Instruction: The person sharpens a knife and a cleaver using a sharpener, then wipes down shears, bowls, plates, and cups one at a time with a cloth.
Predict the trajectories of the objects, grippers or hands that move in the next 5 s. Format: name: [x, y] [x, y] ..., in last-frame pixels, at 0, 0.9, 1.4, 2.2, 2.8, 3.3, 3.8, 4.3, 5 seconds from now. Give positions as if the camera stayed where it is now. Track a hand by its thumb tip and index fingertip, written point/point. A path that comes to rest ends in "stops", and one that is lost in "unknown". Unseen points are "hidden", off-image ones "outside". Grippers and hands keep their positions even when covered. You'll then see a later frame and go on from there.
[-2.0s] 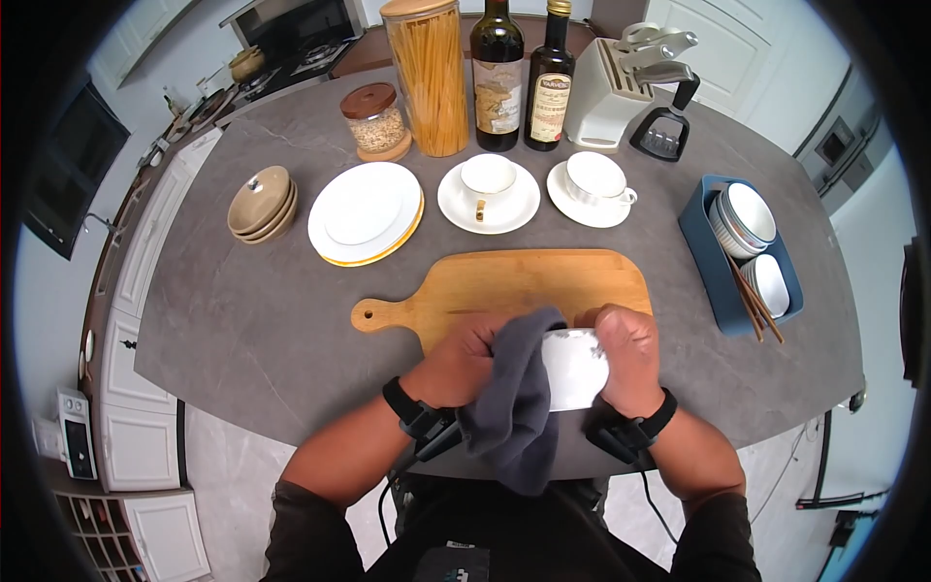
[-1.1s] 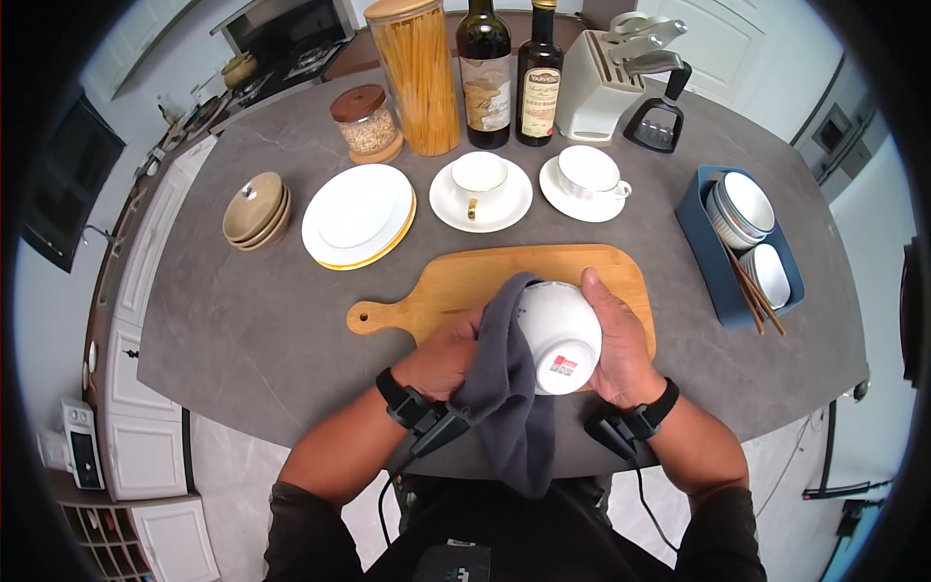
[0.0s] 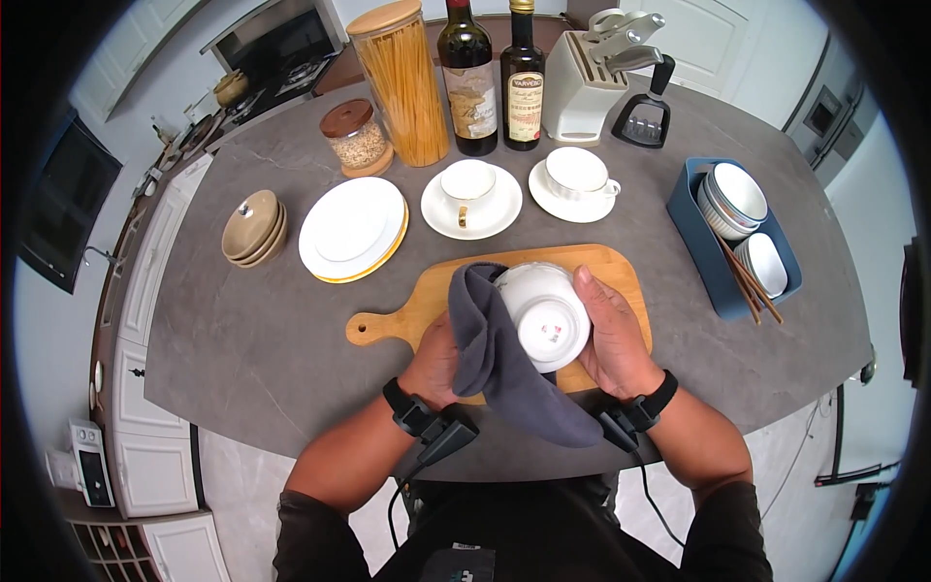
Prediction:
white bowl with gray floral pattern: [541, 317] [542, 318] [545, 324] [545, 325] [546, 326] [546, 328] [546, 329] [547, 333] [570, 303]
left hand: [468, 297]/[497, 286] [475, 303]/[500, 289] [477, 304]/[506, 287] [483, 304]/[506, 287] [487, 310]/[510, 289] [487, 311]/[505, 292] [490, 312]/[509, 293] [491, 311]/[508, 303] [496, 313]/[516, 297]
right hand: [585, 265]/[543, 277] [582, 268]/[552, 282] [578, 276]/[561, 296] [577, 279]/[558, 298] [576, 279]/[559, 298] [575, 280]/[559, 299] [574, 278]/[558, 300] [570, 279]/[558, 305] [630, 249]/[579, 257]

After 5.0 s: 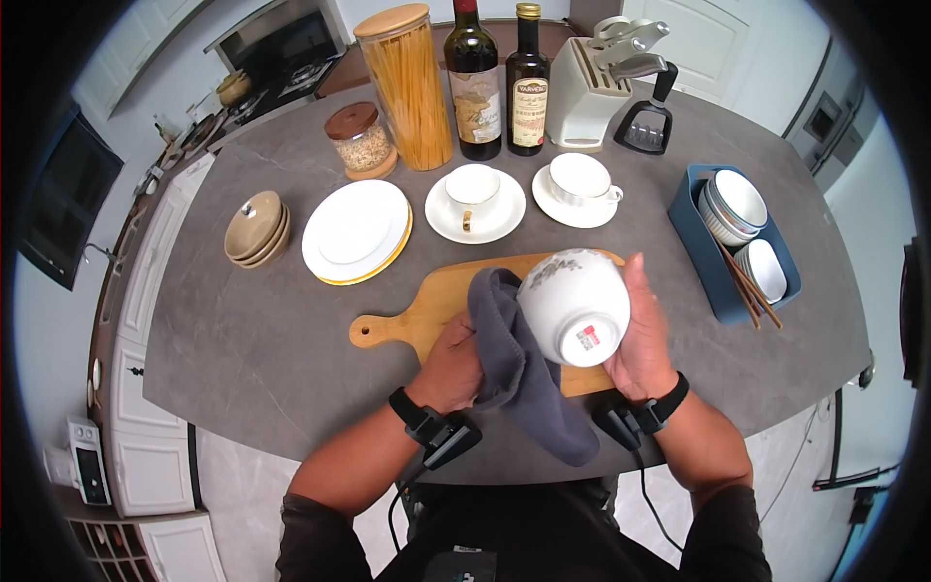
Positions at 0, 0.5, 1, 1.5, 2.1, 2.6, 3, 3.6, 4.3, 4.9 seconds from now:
dark gray cloth: [519, 374] [532, 382] [522, 393] [519, 391] [522, 399] [522, 385] [520, 391] [508, 380] [540, 414] [517, 378]
white bowl with gray floral pattern: [575, 307] [563, 298] [562, 310] [566, 311] [564, 316] [550, 308] [549, 319] [569, 307] [557, 312] [652, 233]
left hand: [501, 316]/[521, 301] [513, 327]/[533, 317] [518, 331]/[537, 320] [513, 327]/[532, 319] [518, 334]/[536, 325] [506, 316]/[532, 306] [508, 316]/[520, 306] [488, 317]/[482, 289] [545, 391]/[545, 367] [504, 327]/[515, 322]
right hand: [634, 254]/[584, 262] [554, 337]/[586, 329] [540, 380]/[568, 369] [553, 384]/[574, 375] [553, 395]/[573, 379] [566, 331]/[594, 310] [575, 317]/[572, 290] [615, 308]/[618, 284] [600, 310]/[597, 295] [672, 253]/[665, 264]

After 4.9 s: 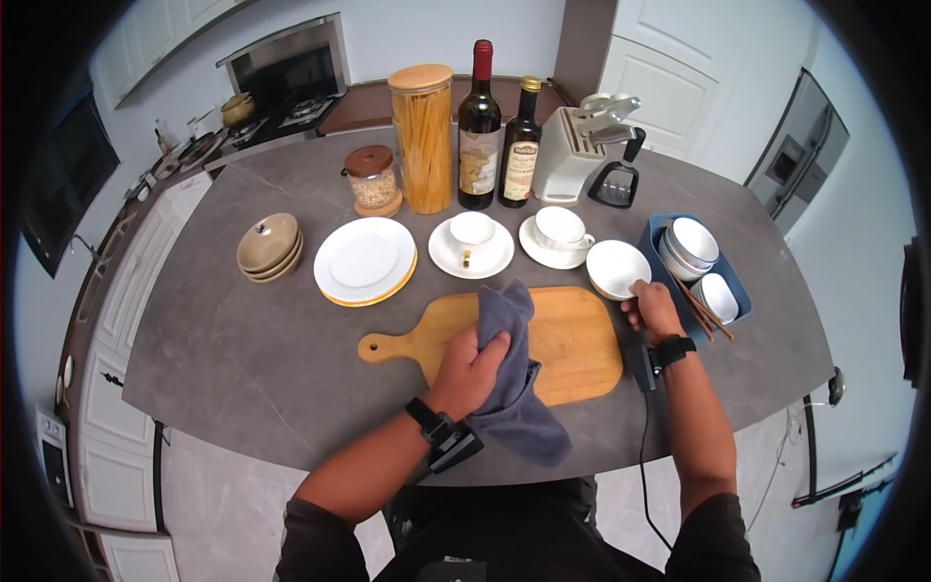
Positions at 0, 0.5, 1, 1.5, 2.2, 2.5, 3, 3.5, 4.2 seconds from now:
dark gray cloth: [514, 378] [512, 376] [514, 374] [514, 372] [500, 337] [541, 355] [528, 377] [479, 374] [488, 372]
white bowl with blue pattern: [694, 240] [694, 240] [694, 240] [694, 242] [678, 233] [564, 322] [542, 336] [516, 340] [525, 364]
left hand: [504, 335]/[512, 334] [501, 338]/[510, 331] [502, 337]/[513, 327] [501, 338]/[513, 329] [493, 345]/[505, 321] [530, 377]/[541, 339] [537, 372]/[534, 348] [471, 303]/[485, 297] [485, 313]/[496, 324]
right hand: [635, 285]/[629, 296] [636, 311]/[636, 313] [722, 242]/[739, 258] [711, 255]/[721, 262] [710, 230]/[709, 212] [598, 310]/[595, 291] [561, 304]/[570, 332] [556, 326]/[538, 336] [554, 335]/[534, 352]

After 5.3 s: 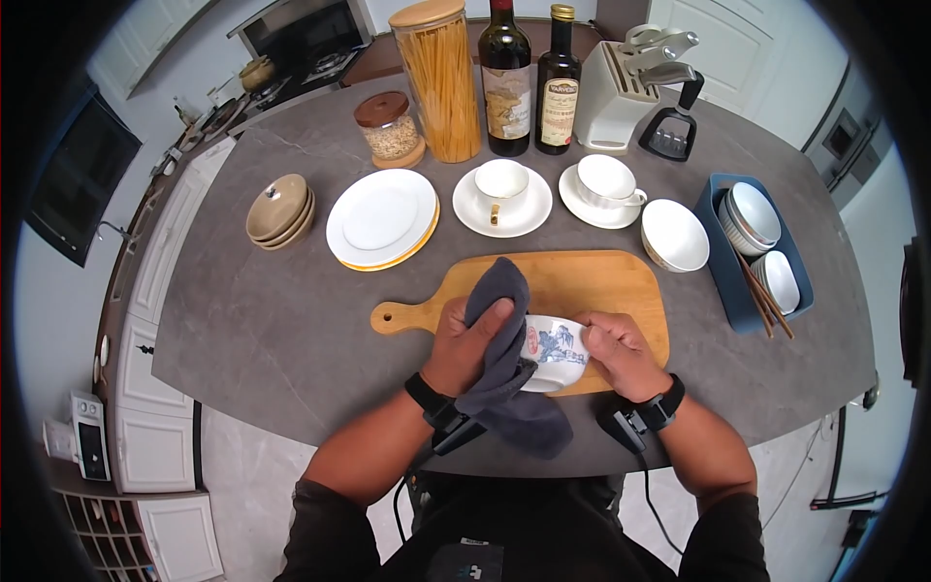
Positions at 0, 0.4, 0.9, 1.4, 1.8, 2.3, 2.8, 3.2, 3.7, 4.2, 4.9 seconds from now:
left hand: [503, 301]/[515, 319] [498, 306]/[510, 325] [505, 308]/[516, 333] [506, 309]/[516, 330] [506, 309]/[515, 332] [507, 311]/[516, 333] [506, 305]/[516, 328] [495, 293]/[510, 312] [498, 301]/[510, 320] [488, 290]/[502, 305] [501, 304]/[513, 319]
right hand: [582, 331]/[560, 344] [579, 337]/[568, 359] [578, 355]/[570, 365] [572, 355]/[579, 373] [572, 356]/[575, 372] [568, 357]/[573, 371] [570, 352]/[555, 360] [589, 346]/[568, 347] [579, 355]/[559, 357] [589, 344]/[564, 342] [577, 360]/[559, 352]

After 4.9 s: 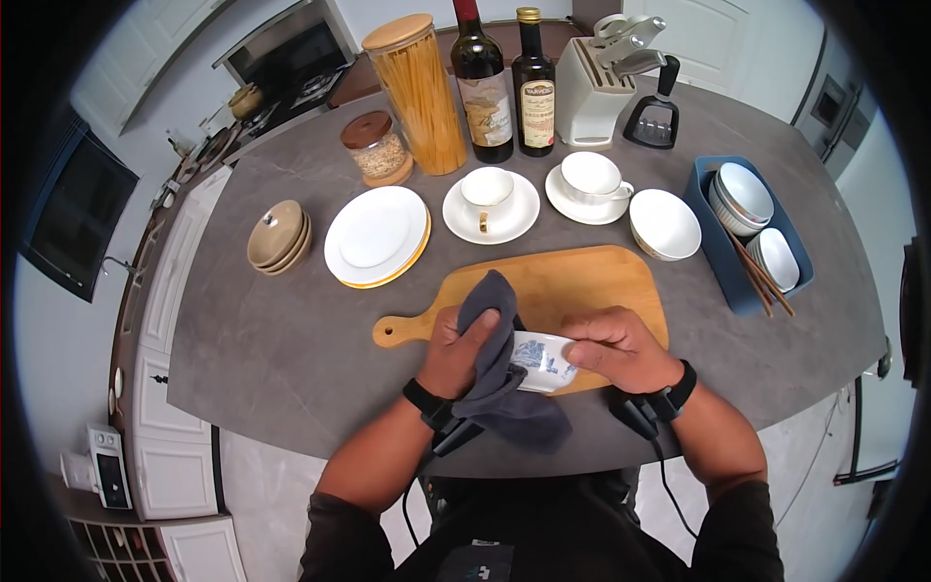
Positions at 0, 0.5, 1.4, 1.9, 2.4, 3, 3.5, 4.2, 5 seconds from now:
right hand: [567, 357]/[551, 351] [573, 363]/[562, 360] [572, 363]/[560, 362] [565, 361]/[554, 358] [577, 326]/[550, 320] [568, 349]/[545, 334] [583, 349]/[558, 334] [574, 364]/[560, 349] [578, 360]/[565, 348]

